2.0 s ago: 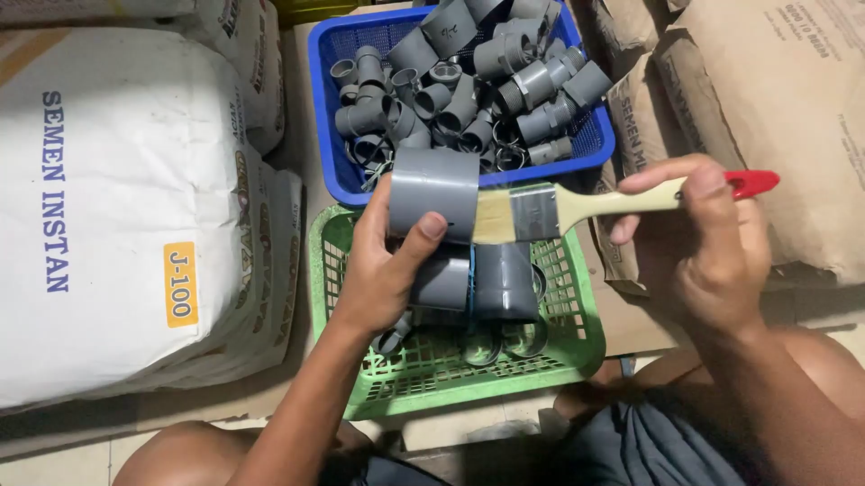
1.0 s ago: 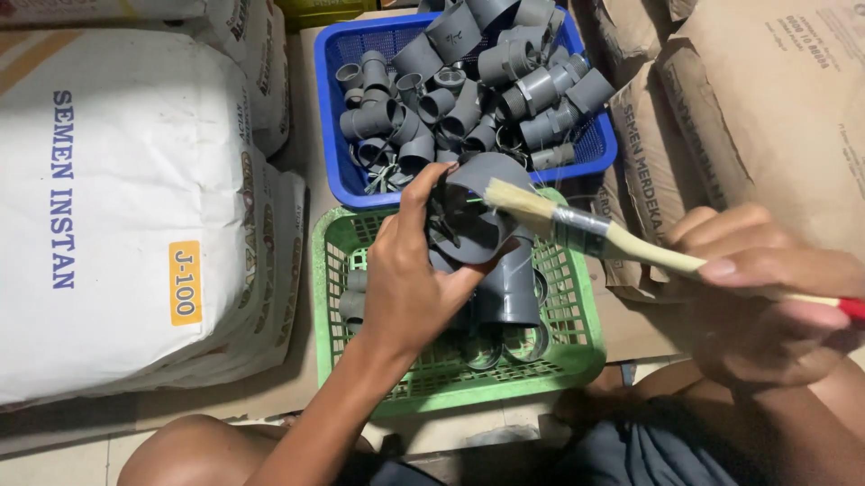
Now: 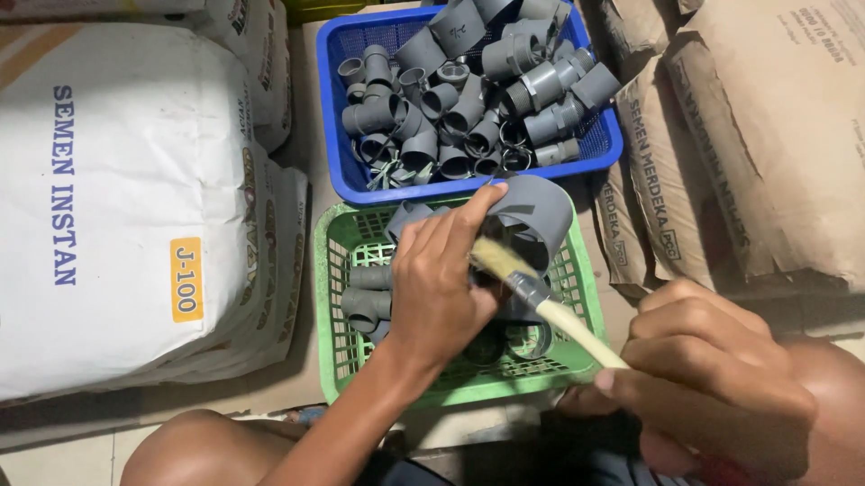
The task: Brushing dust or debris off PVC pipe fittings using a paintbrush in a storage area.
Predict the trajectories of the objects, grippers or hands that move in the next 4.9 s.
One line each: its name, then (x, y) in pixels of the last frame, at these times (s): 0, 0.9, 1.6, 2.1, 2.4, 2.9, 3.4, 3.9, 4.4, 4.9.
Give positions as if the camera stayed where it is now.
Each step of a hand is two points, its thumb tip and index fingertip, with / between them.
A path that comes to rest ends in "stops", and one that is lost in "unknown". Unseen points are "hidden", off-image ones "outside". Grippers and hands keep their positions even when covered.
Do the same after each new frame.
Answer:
paintbrush with red-tipped cream handle: (588, 340) (662, 221) (581, 257) (576, 258) (555, 267) (605, 256) (569, 263) (588, 252) (570, 254) (522, 296)
tied bundle of gray PVC couplings: (493, 243) (390, 203) (412, 218) (416, 221) (416, 218) (419, 218) (404, 216) (415, 214) (414, 216) (403, 211)
left hand: (492, 257)/(497, 188) (327, 173)/(404, 160) (391, 199)/(449, 189) (399, 196)/(455, 194) (402, 193)/(444, 183) (405, 186)/(465, 203) (382, 170)/(423, 158) (396, 169)/(445, 184) (396, 172)/(446, 184) (372, 164)/(407, 154)
right hand: (640, 431)/(598, 375) (752, 207)/(688, 215) (625, 249)/(578, 246) (616, 249)/(574, 250) (592, 270)/(553, 262) (648, 254)/(609, 250) (606, 283)/(567, 266) (626, 248)/(584, 251) (610, 264)/(566, 253) (544, 338)/(515, 309)

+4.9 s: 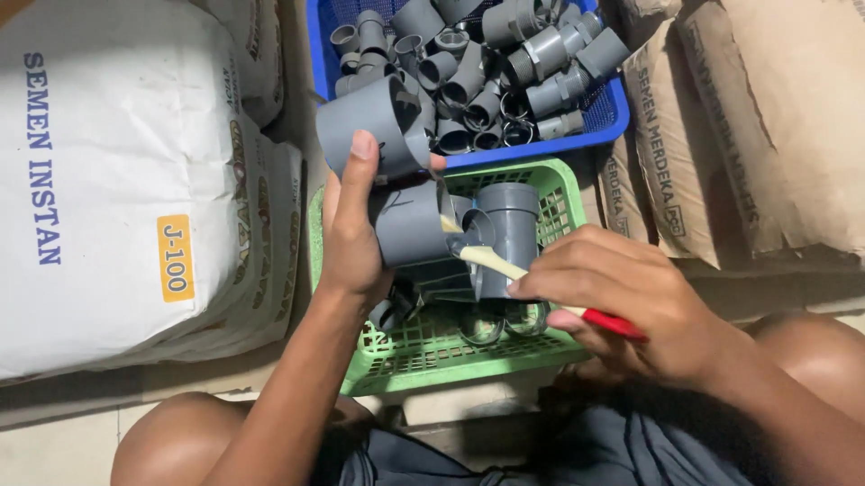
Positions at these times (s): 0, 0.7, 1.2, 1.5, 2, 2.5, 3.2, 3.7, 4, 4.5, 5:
paintbrush with red-tipped cream handle: (524, 278) (579, 231) (560, 243) (638, 234) (527, 234) (523, 233) (561, 224) (618, 181) (595, 205) (563, 184) (513, 148)
tied bundle of gray PVC couplings: (399, 189) (393, 190) (382, 185) (383, 186) (367, 184) (375, 186) (375, 188) (401, 204) (516, 249) (496, 254) (507, 252)
left hand: (364, 138)/(403, 127) (321, 138)/(405, 122) (293, 135)/(378, 108) (295, 134)/(382, 107) (255, 134)/(356, 117) (277, 129)/(374, 116) (281, 130)/(375, 119) (304, 158)/(398, 120) (531, 299)/(529, 192) (523, 272)/(521, 192) (478, 222)/(510, 163)
right hand: (547, 321)/(517, 291) (613, 241)/(576, 230) (587, 275)/(549, 254) (676, 206)/(630, 228) (544, 228)/(517, 234) (543, 222)/(518, 231) (579, 195)/(551, 221) (642, 172)/(618, 173) (583, 221)/(556, 192) (590, 198)/(535, 169) (551, 248)/(531, 192)

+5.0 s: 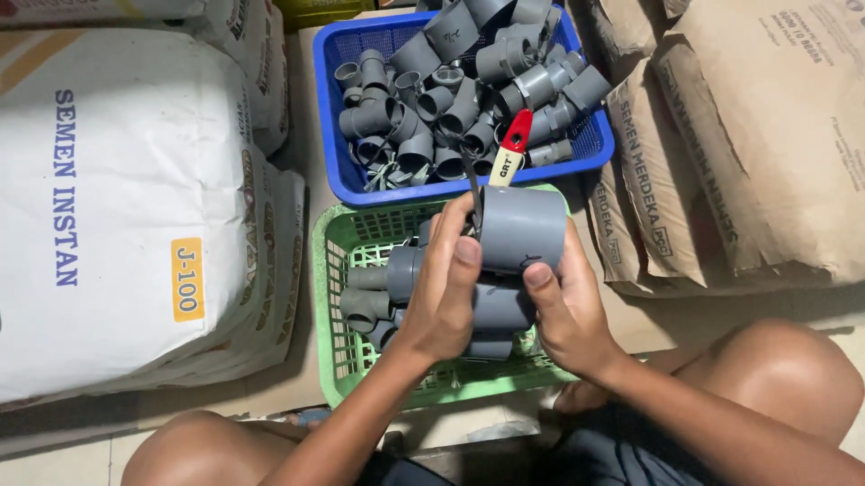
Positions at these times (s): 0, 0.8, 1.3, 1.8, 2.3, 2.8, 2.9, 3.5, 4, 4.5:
paintbrush with red-tipped cream handle: (503, 173) (415, 201) (450, 210) (435, 212) (450, 218) (467, 229) (463, 226) (432, 204) (449, 215) (458, 223)
tied bundle of gray PVC couplings: (500, 267) (552, 229) (586, 212) (610, 198) (628, 189) (594, 192) (585, 189) (538, 213) (589, 195) (602, 193)
left hand: (472, 238)/(500, 187) (423, 187)/(425, 178) (469, 212)/(478, 199) (452, 208)/(466, 214) (471, 219)/(479, 224) (485, 225)/(498, 227) (477, 220)/(489, 221) (443, 197)/(451, 192) (462, 209)/(472, 204) (475, 218)/(486, 213)
right hand: (540, 263)/(521, 213) (646, 192)/(592, 155) (676, 184)/(611, 137) (726, 167)/(629, 131) (770, 153)/(669, 108) (675, 135)/(610, 126) (629, 148)/(578, 136) (604, 197)/(606, 155) (670, 159)/(642, 129) (694, 152)/(671, 105)

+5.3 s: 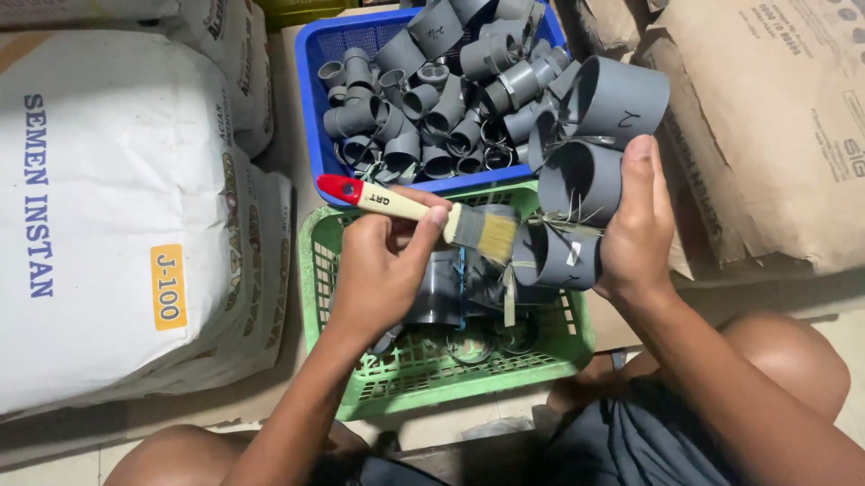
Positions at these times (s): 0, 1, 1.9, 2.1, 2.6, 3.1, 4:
paintbrush with red-tipped cream handle: (419, 213) (435, 224) (439, 230) (445, 237) (431, 223) (407, 205) (445, 232)
tied bundle of gray PVC couplings: (574, 189) (616, 175) (595, 177) (567, 191) (512, 221) (500, 226) (525, 217)
left hand: (439, 212)/(448, 207) (455, 224)/(464, 223) (458, 231)/(463, 244) (469, 245)/(479, 239) (447, 219)/(457, 211) (418, 197)/(428, 191) (474, 235)/(478, 225)
right hand: (649, 147)/(616, 120) (716, 128)/(647, 106) (688, 126)/(628, 118) (644, 118)/(582, 121) (585, 150)/(497, 171) (505, 231)/(524, 157) (566, 181)/(526, 176)

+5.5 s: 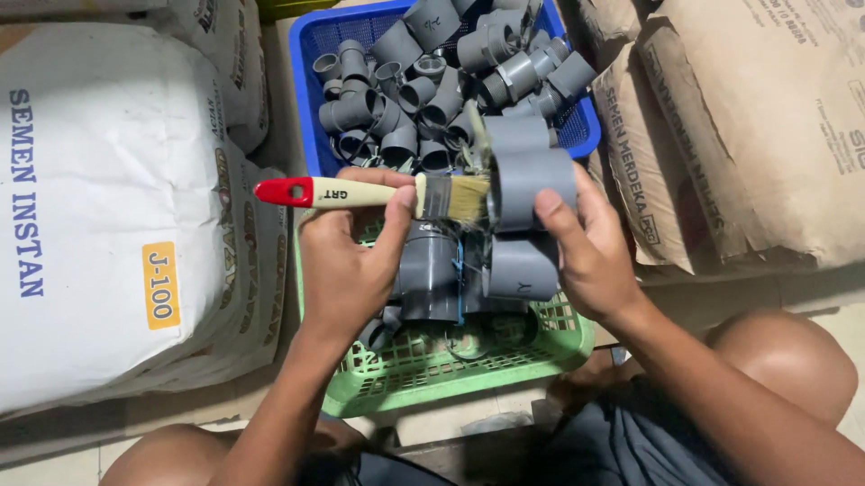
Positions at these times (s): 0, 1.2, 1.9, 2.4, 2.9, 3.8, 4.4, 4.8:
paintbrush with red-tipped cream handle: (376, 196) (361, 187) (401, 209) (363, 186) (365, 189) (367, 213) (375, 209) (395, 215)
tied bundle of gray PVC couplings: (520, 213) (509, 225) (498, 247) (546, 196) (524, 218) (505, 232) (552, 226) (561, 228)
left hand: (406, 190)/(406, 180) (394, 177)/(396, 170) (437, 207)/(439, 197) (390, 177)/(394, 168) (389, 180)/(394, 173) (396, 203)/(397, 196) (394, 202)/(400, 197) (415, 210)/(417, 203)
right hand: (546, 195)/(532, 156) (559, 235)/(524, 177) (527, 201)/(494, 189) (629, 176)/(573, 140) (585, 227)/(539, 182) (552, 242)/(518, 195) (628, 244)/(579, 170) (650, 244)/(584, 183)

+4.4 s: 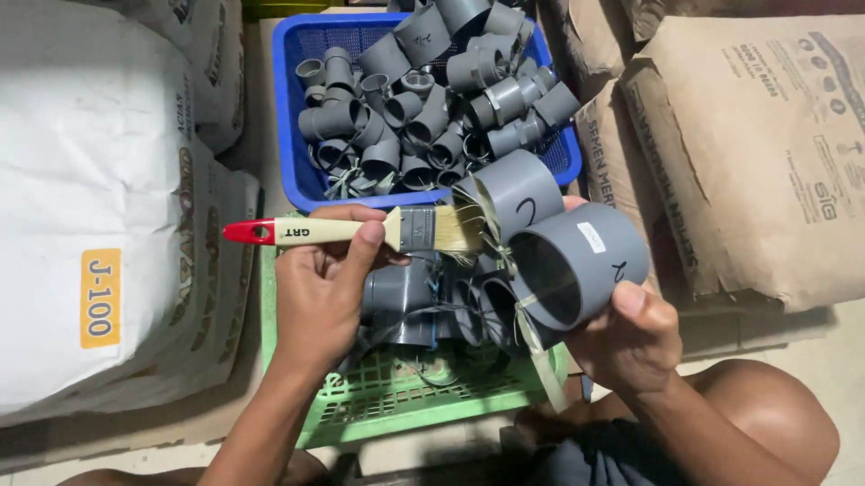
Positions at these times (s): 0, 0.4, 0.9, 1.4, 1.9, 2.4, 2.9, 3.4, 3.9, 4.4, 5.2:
paintbrush with red-tipped cream handle: (354, 232) (374, 238) (363, 228) (351, 225) (380, 245) (347, 231) (346, 224) (381, 240) (354, 226) (336, 214) (391, 259)
tied bundle of gray PVC couplings: (541, 263) (551, 267) (509, 275) (458, 290) (476, 276) (475, 284) (477, 285) (472, 290) (482, 278) (477, 283) (476, 298)
left hand: (376, 226)/(382, 220) (396, 234)/(399, 226) (388, 224)/(387, 217) (372, 216)/(381, 208) (406, 241)/(413, 233) (376, 224)/(385, 217) (367, 214)/(378, 205) (410, 237)/(414, 228) (387, 217)/(393, 212) (356, 206)/(370, 201) (420, 266)/(426, 249)
right hand: (620, 289)/(569, 206) (641, 291)/(577, 223) (584, 304)/(522, 245) (509, 275)/(465, 270) (533, 250)/(489, 226) (501, 319)/(504, 198) (513, 264)/(497, 216) (501, 271)/(489, 223) (520, 255)/(502, 213) (520, 250)/(507, 206) (530, 235)/(502, 210)

